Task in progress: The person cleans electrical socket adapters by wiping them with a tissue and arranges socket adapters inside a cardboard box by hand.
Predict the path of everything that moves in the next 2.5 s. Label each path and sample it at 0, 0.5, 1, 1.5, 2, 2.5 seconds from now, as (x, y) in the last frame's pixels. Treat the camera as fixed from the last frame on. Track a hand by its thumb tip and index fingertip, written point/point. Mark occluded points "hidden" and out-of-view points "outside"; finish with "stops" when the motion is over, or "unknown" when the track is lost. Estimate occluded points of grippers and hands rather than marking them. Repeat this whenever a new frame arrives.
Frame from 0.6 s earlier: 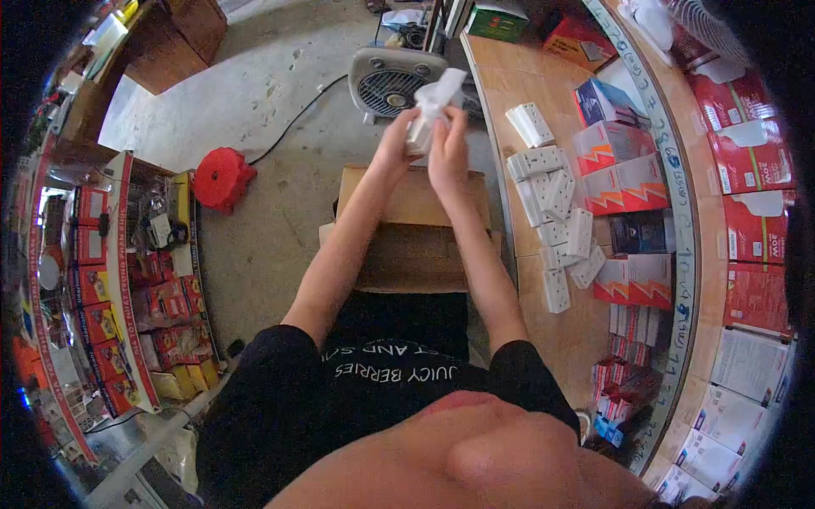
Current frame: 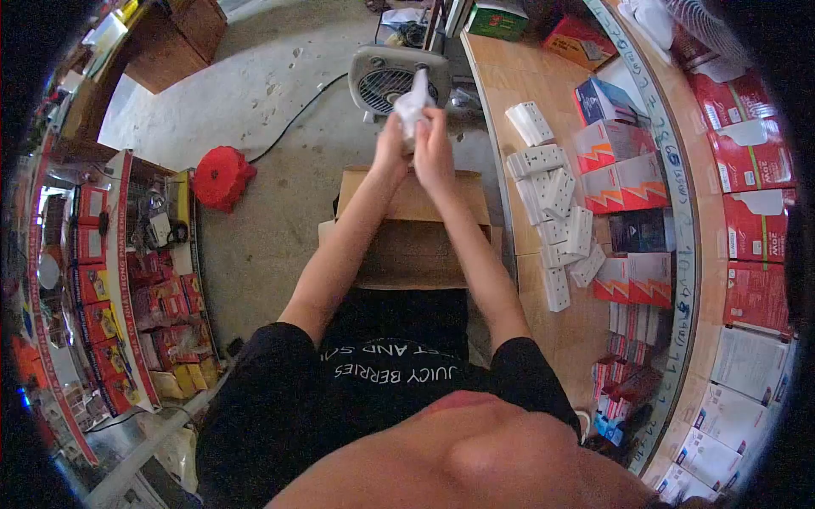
white socket adapter: (407, 137) (364, 108) (395, 139) (422, 124) (393, 138) (395, 149)
white tissue: (413, 102) (377, 116) (402, 107) (447, 93) (396, 103) (391, 112)
left hand: (400, 113)/(416, 112) (356, 105)/(379, 98) (379, 108)/(400, 105) (416, 111)/(422, 117) (378, 104)/(396, 101) (378, 107)/(395, 104)
right hand: (420, 123)/(422, 113) (392, 141)/(391, 127) (408, 132)/(411, 119) (443, 116)/(446, 106) (402, 133)/(402, 120) (403, 136)/(406, 125)

